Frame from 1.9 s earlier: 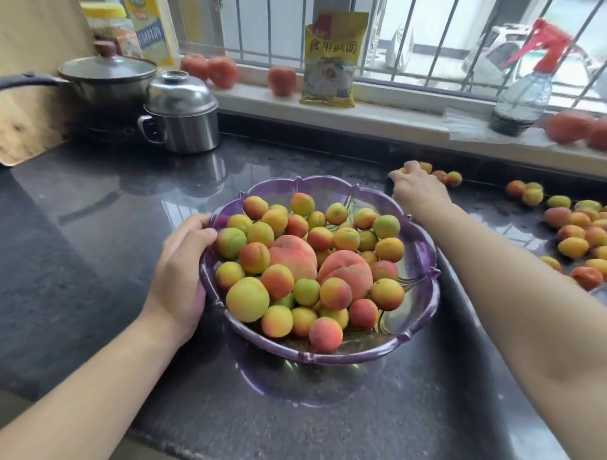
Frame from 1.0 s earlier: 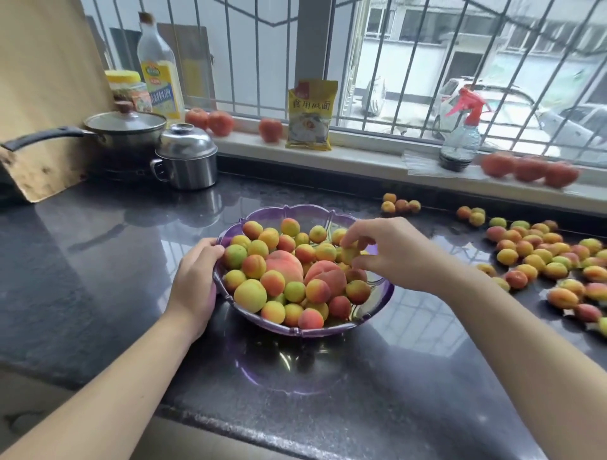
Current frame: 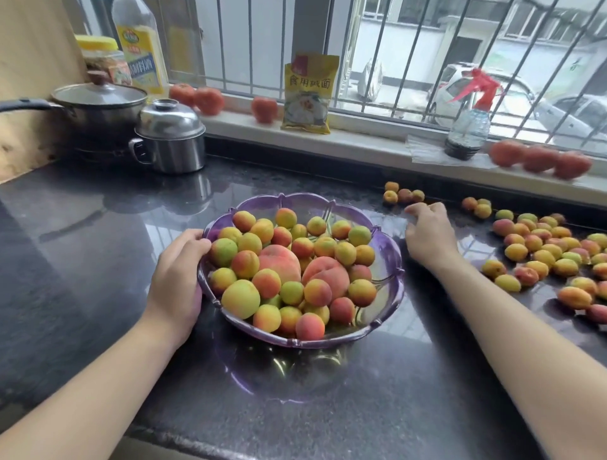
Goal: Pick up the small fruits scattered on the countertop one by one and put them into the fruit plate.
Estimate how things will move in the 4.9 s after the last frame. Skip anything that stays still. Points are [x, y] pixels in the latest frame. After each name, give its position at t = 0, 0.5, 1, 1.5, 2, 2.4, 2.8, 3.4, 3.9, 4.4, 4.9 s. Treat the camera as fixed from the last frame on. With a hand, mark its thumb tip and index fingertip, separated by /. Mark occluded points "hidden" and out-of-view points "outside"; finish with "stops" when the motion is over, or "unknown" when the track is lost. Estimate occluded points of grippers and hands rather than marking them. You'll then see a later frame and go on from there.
small red-blushed yellow apricot: [390, 197] [390, 197] [396, 196] [363, 268] [355, 267] stops
green apricot with red blush: [507, 283] [507, 283] [507, 283] [507, 283] [507, 283] [508, 283] [509, 283] [468, 262] [389, 260] [335, 319] [339, 321]
right hand: [412, 227]/[407, 214] [391, 197]/[398, 193] [391, 195]/[388, 187] [362, 271]/[356, 246] [349, 264]/[354, 257] [475, 258]/[468, 249] [504, 284]/[517, 276] [464, 257]/[467, 246] [381, 269]/[368, 248] [328, 311]/[332, 311] [418, 243]/[413, 249]

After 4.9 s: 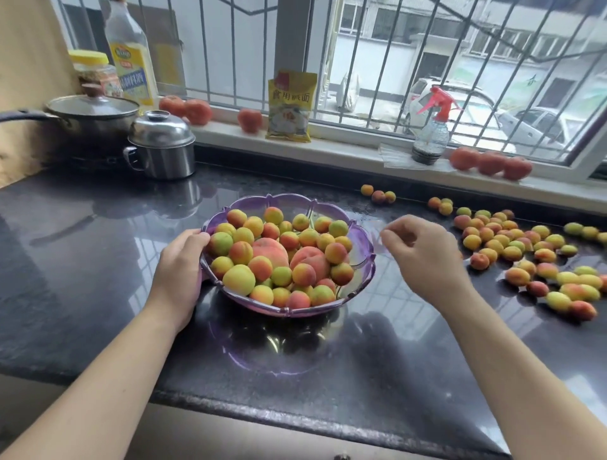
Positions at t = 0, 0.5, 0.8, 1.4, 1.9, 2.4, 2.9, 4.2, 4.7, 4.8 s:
yellow apricot with dark red patch: [451, 254] [449, 253] [442, 252] [345, 277] [344, 284] stops
small orange-yellow apricot: [367, 191] [367, 191] [367, 191] [367, 191] [367, 191] [367, 191] [365, 186] [355, 246] [355, 252] [355, 252]
right hand: [385, 230]/[381, 236] [450, 255]/[448, 246] [436, 252]/[437, 239] [343, 278]/[337, 271] [342, 274]/[333, 277] [386, 229]/[376, 225] [365, 198]/[360, 184] [349, 246]/[343, 236] [363, 215]/[358, 208] [392, 206]/[382, 204]

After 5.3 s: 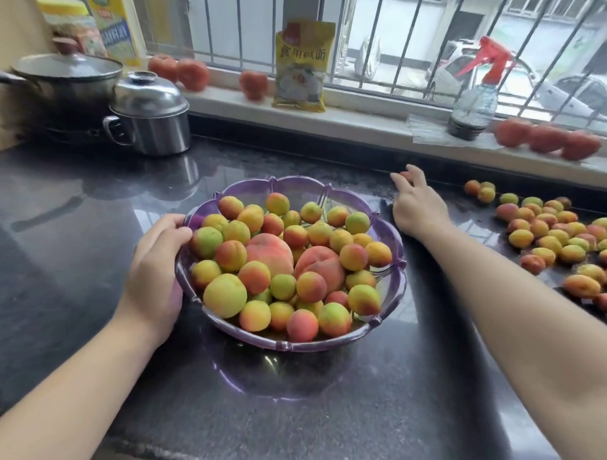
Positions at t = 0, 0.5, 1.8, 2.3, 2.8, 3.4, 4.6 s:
small red and yellow apricot: [406, 176] [399, 178] [297, 217] [439, 236] stops
small greenish apricot: [419, 179] [419, 179] [419, 179] [419, 179] [419, 179] [406, 183] [274, 193]
right hand: [397, 197]/[393, 176] [403, 188]/[403, 180] [299, 215]/[290, 208] [398, 183]/[385, 176] [395, 190]/[404, 177] [412, 184]/[411, 179] [281, 193]/[281, 181]

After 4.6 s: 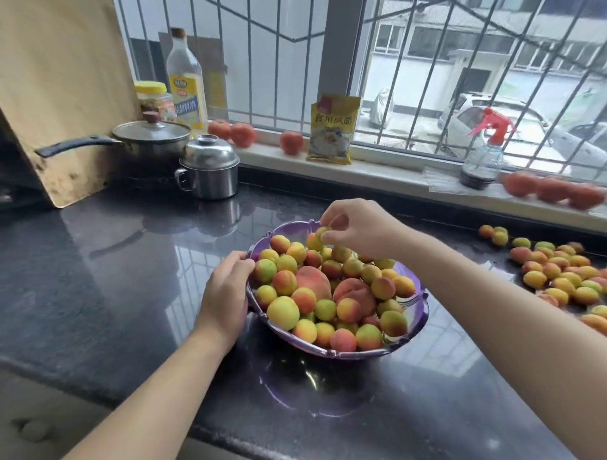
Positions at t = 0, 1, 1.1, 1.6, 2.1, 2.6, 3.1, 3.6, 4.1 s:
small greenish apricot: [323, 234] [413, 255] stops
red-orange apricot: [548, 301] [548, 301] [548, 301] [541, 301] [539, 253] [456, 271] stops
oval orange apricot: [595, 323] hidden hidden hidden hidden hidden hidden [594, 322] [564, 289]
left hand: [252, 260]/[266, 267] [328, 260]/[345, 270] [345, 261]/[359, 270] [351, 263]/[354, 262] [345, 263]/[359, 268] stops
right hand: [322, 234]/[321, 224] [554, 309]/[540, 294] [581, 317]/[568, 302] [548, 300]/[552, 296] [541, 258]/[538, 233] [463, 267]/[446, 256] [559, 309]/[543, 297] [596, 333]/[604, 317] [554, 285]/[561, 266]

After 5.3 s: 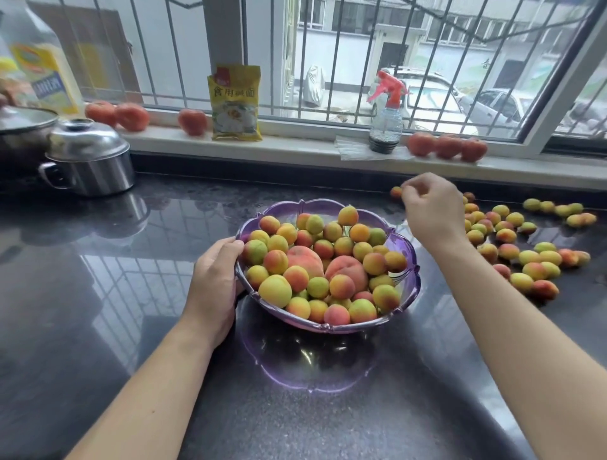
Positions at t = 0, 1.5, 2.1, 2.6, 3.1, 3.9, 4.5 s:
orange apricot with red blush: hidden [419, 234] [365, 276] stops
oval yellow-green apricot: [522, 282] [522, 282] [522, 282] [522, 282] [500, 277] [464, 270] [348, 230]
right hand: [408, 185]/[401, 188] [415, 233]/[414, 215] [356, 279]/[359, 262] [435, 258]/[429, 258] [515, 287]/[517, 268] [462, 282]/[460, 256] [344, 234]/[344, 217]

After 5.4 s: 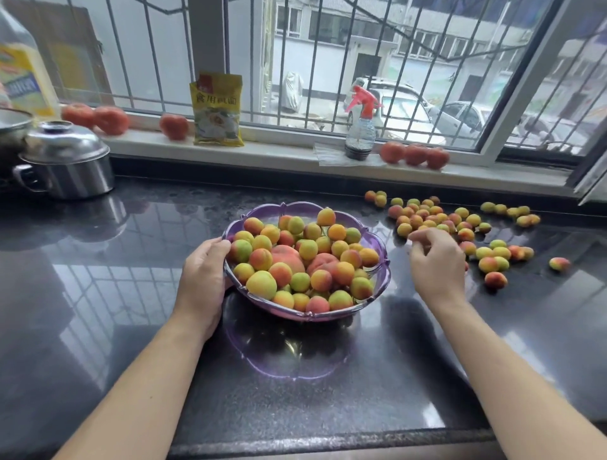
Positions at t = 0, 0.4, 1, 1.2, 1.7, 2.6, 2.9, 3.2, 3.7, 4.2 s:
small dark red apricot: [459, 264] [459, 264] [429, 257] [420, 251] [361, 208] [301, 220] [285, 223] stops
oval red and yellow apricot: [495, 280] [495, 280] [495, 280] [495, 280] [495, 280] [495, 280] [495, 280] [484, 277] [464, 273] [326, 210]
right hand: [417, 244]/[409, 242] [464, 267]/[460, 255] [430, 260]/[432, 243] [418, 259]/[423, 240] [365, 206]/[355, 191] [292, 229]/[288, 219] [430, 260]/[420, 253] [479, 279]/[478, 268] [455, 268]/[462, 255] [330, 210]/[316, 190]

